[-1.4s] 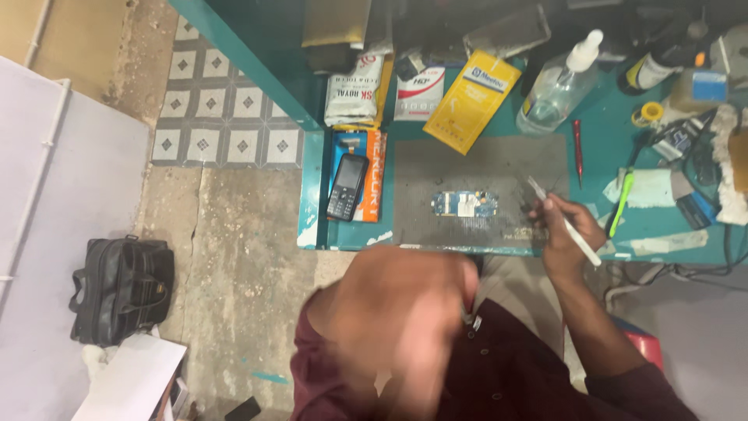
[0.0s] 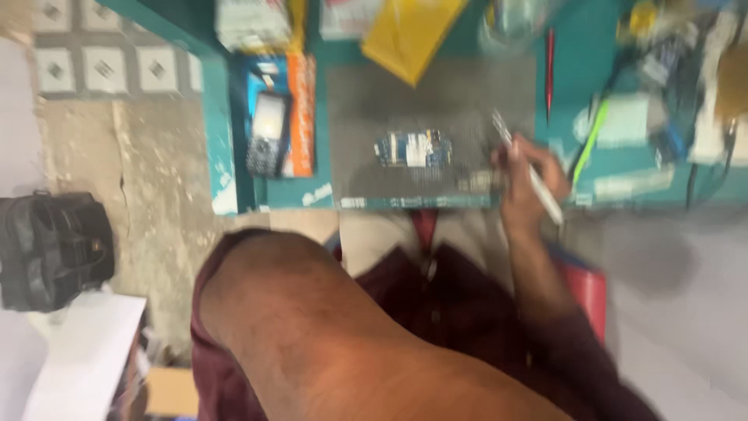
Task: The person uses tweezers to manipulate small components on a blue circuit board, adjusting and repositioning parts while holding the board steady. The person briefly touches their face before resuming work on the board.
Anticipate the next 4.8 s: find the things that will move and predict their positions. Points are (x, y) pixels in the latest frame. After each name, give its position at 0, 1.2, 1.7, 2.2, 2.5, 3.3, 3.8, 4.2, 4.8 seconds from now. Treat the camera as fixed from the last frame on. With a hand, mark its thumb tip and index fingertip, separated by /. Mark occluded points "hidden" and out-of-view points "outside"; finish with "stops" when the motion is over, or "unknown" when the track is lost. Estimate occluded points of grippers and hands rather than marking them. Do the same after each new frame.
silver metal tweezers: (528, 168) (535, 168) (533, 165) (529, 165) (528, 165) (514, 174) (509, 183) (509, 185) (500, 210)
blue circuit board: (414, 150) (414, 150) (414, 150) (414, 150) (414, 150) (414, 150) (426, 156) (428, 162) (428, 166)
left hand: outside (419, 391)/(429, 384) (404, 411)/(444, 368) (405, 417)/(436, 367) (402, 418)/(444, 363) (420, 173)/(408, 138) (433, 179)/(416, 142) (433, 183)/(425, 149) (432, 185)/(423, 156)
right hand: (515, 150)/(515, 145) (523, 151)/(524, 145) (523, 148)/(524, 141) (515, 146)/(517, 141) (515, 146)/(516, 141) (492, 157)/(501, 152) (486, 163)/(498, 158) (487, 164)/(497, 160) (474, 193)/(484, 188)

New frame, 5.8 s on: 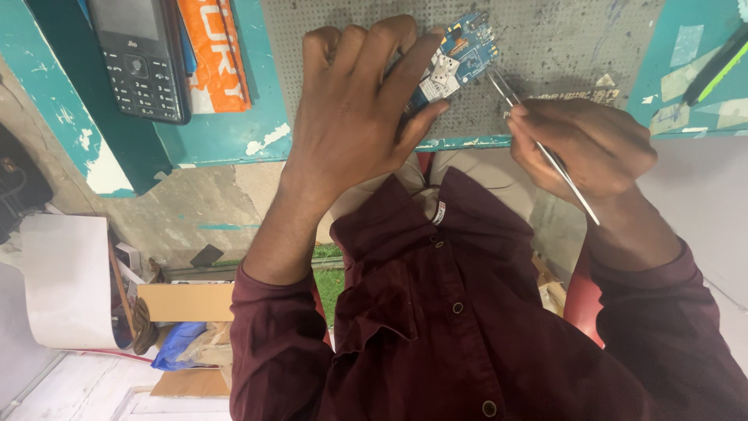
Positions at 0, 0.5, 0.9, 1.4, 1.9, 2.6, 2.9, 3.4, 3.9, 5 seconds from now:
blue circuit board: (442, 71) (443, 71) (443, 69) (442, 70) (443, 69) (444, 69) (444, 70) (444, 69) (447, 70) (449, 58)
left hand: (431, 115)/(426, 42) (435, 116)/(428, 42) (438, 116)/(428, 42) (434, 116)/(428, 41) (434, 114)/(428, 39) (439, 113)/(431, 42) (443, 111)/(432, 39) (443, 110)/(430, 42) (438, 106)/(438, 45) (429, 93)/(472, 59)

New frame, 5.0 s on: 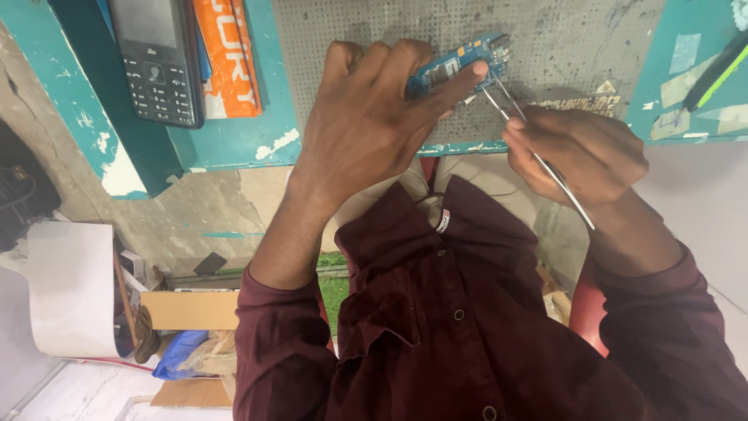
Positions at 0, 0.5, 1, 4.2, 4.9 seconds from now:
silver metal tweezers: (539, 158) (544, 159) (546, 157) (539, 134) (536, 147)
left hand: (434, 102)/(476, 69) (433, 101)/(473, 71) (430, 100)/(472, 73) outside (456, 101)/(465, 68)
right hand: (507, 123)/(517, 122) (508, 123)/(520, 124) (509, 126)/(525, 124) (505, 102)/(522, 95) (512, 116)/(525, 118)

